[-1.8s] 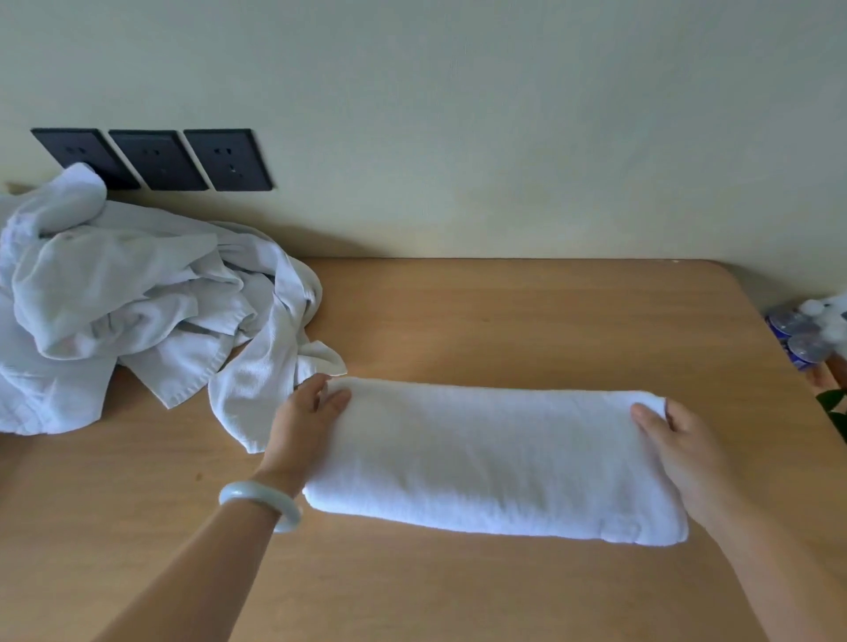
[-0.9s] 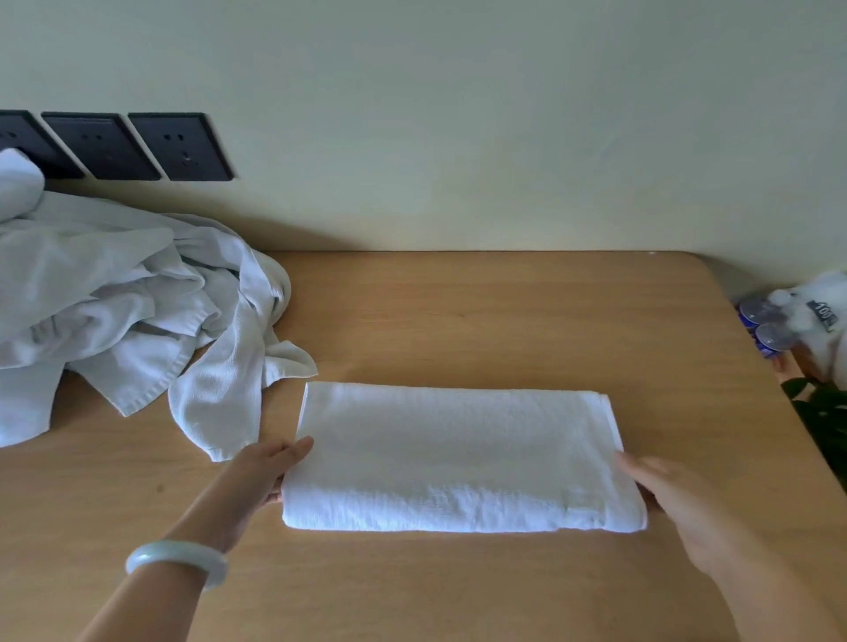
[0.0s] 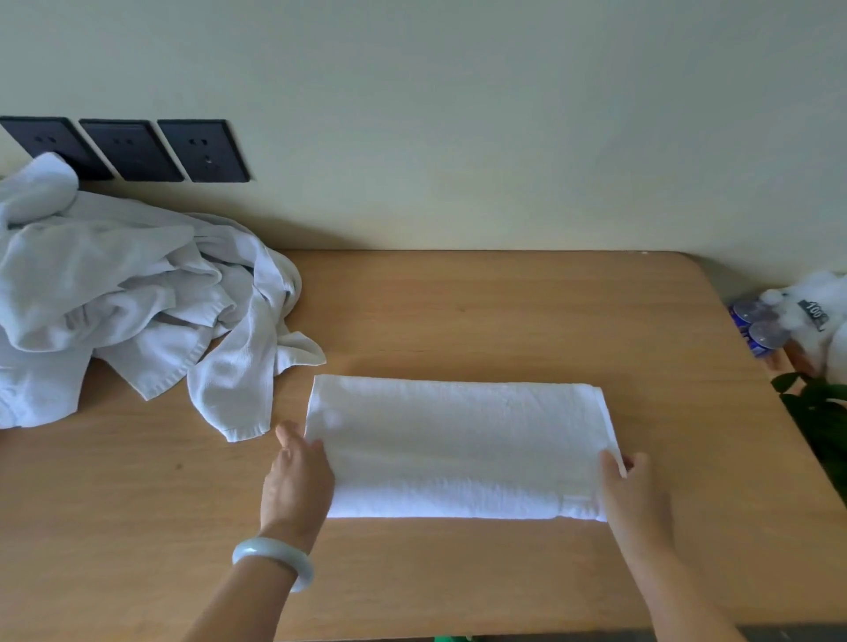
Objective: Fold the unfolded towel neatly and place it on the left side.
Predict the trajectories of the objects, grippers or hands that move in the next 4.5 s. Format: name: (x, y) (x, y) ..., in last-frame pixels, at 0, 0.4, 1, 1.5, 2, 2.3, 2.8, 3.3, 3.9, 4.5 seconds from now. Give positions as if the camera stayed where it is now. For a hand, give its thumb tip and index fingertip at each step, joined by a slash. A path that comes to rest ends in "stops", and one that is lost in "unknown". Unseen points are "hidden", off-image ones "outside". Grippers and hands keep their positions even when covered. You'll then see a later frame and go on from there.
left hand: (311, 444)/(301, 438) (494, 461)/(470, 402) (596, 471)/(609, 434) (589, 469)/(597, 418) (386, 430)/(377, 390) (309, 453)/(284, 422) (300, 502)/(287, 494) (375, 444)/(369, 401) (396, 457)/(393, 409) (349, 438)/(298, 418)
right hand: (608, 454)/(614, 464) (590, 386)/(595, 402) (617, 480)/(615, 487) (623, 455)/(631, 437) (550, 421)/(567, 395) (495, 414)/(513, 384) (315, 437)/(307, 403) (394, 428)/(410, 392) (576, 445)/(600, 406) (592, 432)/(613, 438)

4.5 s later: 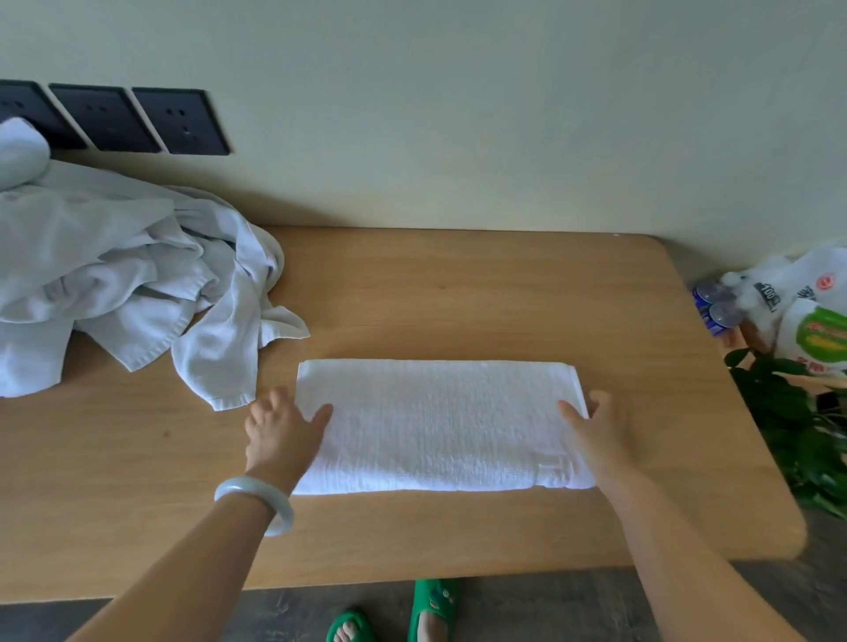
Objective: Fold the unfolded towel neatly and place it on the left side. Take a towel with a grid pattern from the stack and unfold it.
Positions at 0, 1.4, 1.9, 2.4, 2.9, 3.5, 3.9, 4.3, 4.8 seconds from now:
plain white folded towel: (443, 425) (423, 366) outside outside outside outside outside stops
left hand: (331, 406)/(282, 388) (272, 383)/(273, 370) unknown
right hand: (556, 400)/(575, 406) (537, 352)/(533, 337) unknown

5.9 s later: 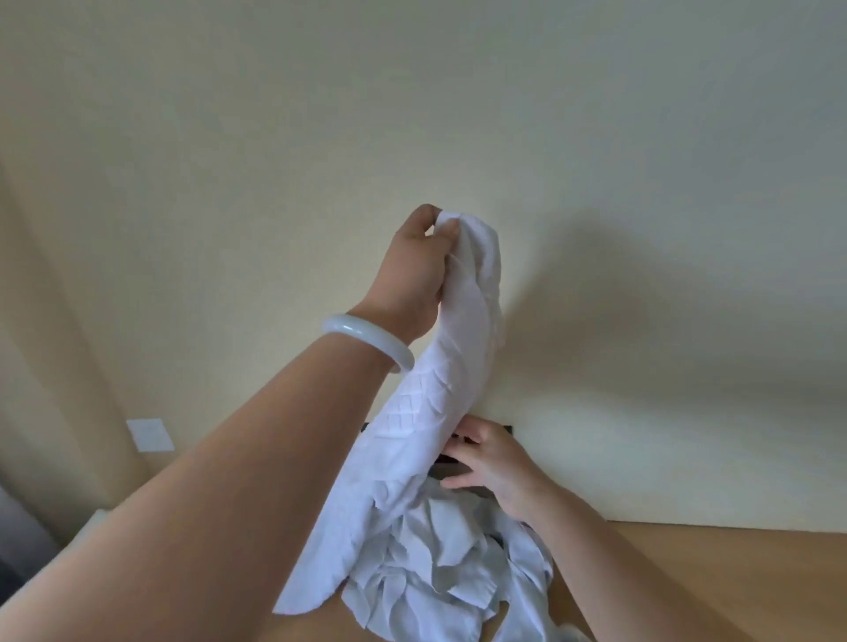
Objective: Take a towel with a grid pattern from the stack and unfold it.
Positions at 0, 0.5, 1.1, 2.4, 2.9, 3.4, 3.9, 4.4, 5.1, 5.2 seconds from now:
white grid-pattern towel: (410, 417) (551, 482) (823, 609) outside outside outside outside outside outside outside
left hand: (451, 230)/(461, 234) (582, 424)/(543, 378) (802, 493)/(837, 505) outside/(552, 633) unknown
right hand: (436, 441)/(427, 426) (621, 377)/(615, 375) outside outside unknown

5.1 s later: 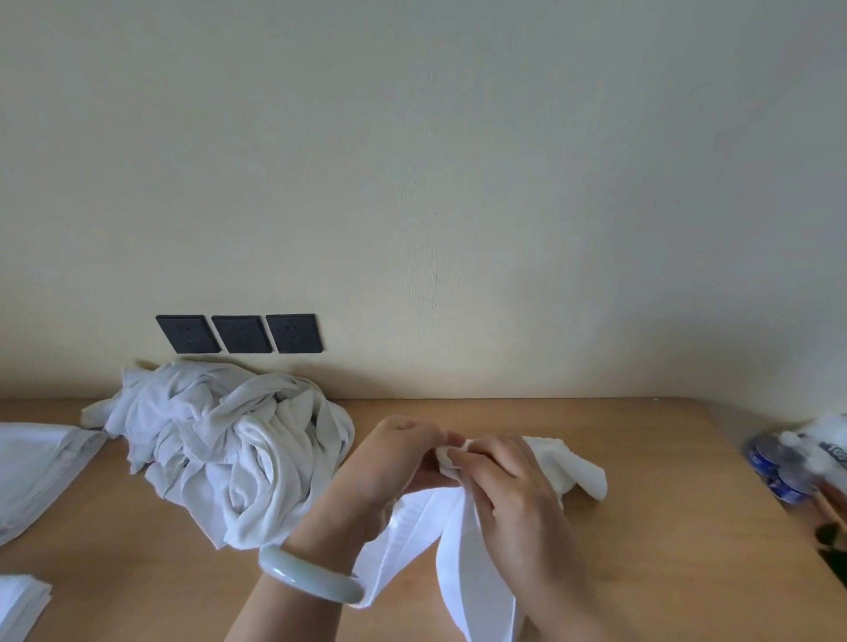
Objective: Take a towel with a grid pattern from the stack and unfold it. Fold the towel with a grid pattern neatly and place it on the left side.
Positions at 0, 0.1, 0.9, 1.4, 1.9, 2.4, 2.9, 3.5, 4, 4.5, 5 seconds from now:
white grid-pattern towel: (463, 529) (464, 535) (469, 394) (543, 255) (516, 316) (484, 488) (463, 549) (475, 563) (521, 561) (517, 554) (491, 591)
left hand: (444, 445)/(467, 449) (453, 447)/(463, 445) (355, 220)/(364, 214) (309, 82)/(311, 72) (361, 159)/(373, 160) (314, 504)/(337, 499) (292, 597)/(292, 593) outside (387, 589)/(370, 596) outside outside
right hand: (460, 467)/(449, 451) (468, 462)/(454, 453) (674, 304)/(666, 297) (823, 113)/(827, 114) (724, 159)/(729, 149) outside outside (622, 584)/(591, 525) (729, 573)/(724, 571) (734, 631)/outside outside

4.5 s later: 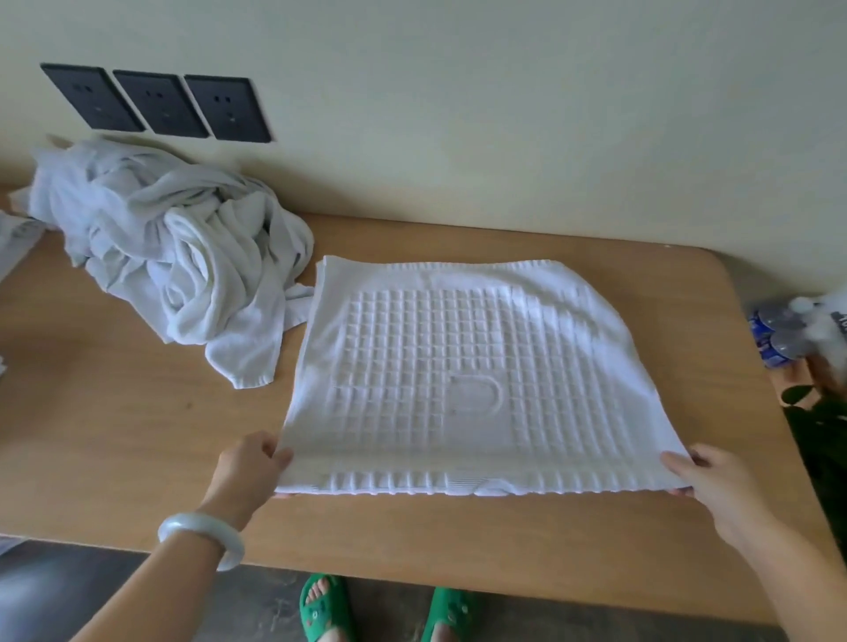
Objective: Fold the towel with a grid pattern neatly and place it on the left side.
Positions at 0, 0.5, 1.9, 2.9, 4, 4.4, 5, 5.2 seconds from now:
white grid-pattern towel: (470, 377) (439, 405) (435, 403) (421, 398) (456, 369) (456, 369) (448, 369) (425, 367)
pile of crumpled white towels: (179, 245) (179, 245) (179, 245) (179, 245) (179, 245) (170, 230) (141, 234) (141, 234)
left hand: (285, 456)/(280, 468) (242, 491)/(218, 498) (447, 391)/(439, 362) (534, 395)/(543, 360) (311, 385)/(299, 351) (246, 298)/(237, 281) (304, 303)/(301, 290) (304, 306)/(302, 293)
right hand: (665, 458)/(667, 472) (633, 534)/(646, 548) (599, 313)/(615, 291) (614, 419)/(640, 435) (422, 341)/(437, 327) (427, 354)/(434, 336) (403, 324)/(399, 317) (315, 270)/(313, 249)

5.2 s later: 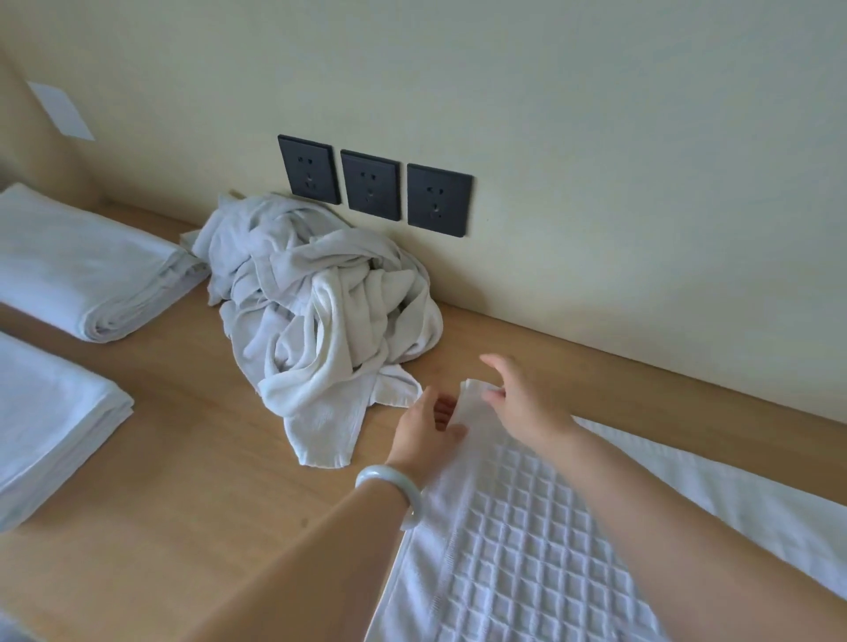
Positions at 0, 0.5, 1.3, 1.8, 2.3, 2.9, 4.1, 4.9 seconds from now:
white grid-pattern towel: (596, 549) (572, 519) (570, 577) (592, 595) (652, 640) outside (639, 629) outside
left hand: (459, 425)/(458, 407) (445, 399)/(455, 406) (411, 543)/(396, 557) (367, 581)/(362, 586) outside outside/(487, 568) outside outside
right hand: (486, 388)/(483, 360) (471, 376)/(468, 372) (472, 381)/(467, 383) (460, 424)/(468, 383) outside/(532, 589) outside/(546, 589) outside outside

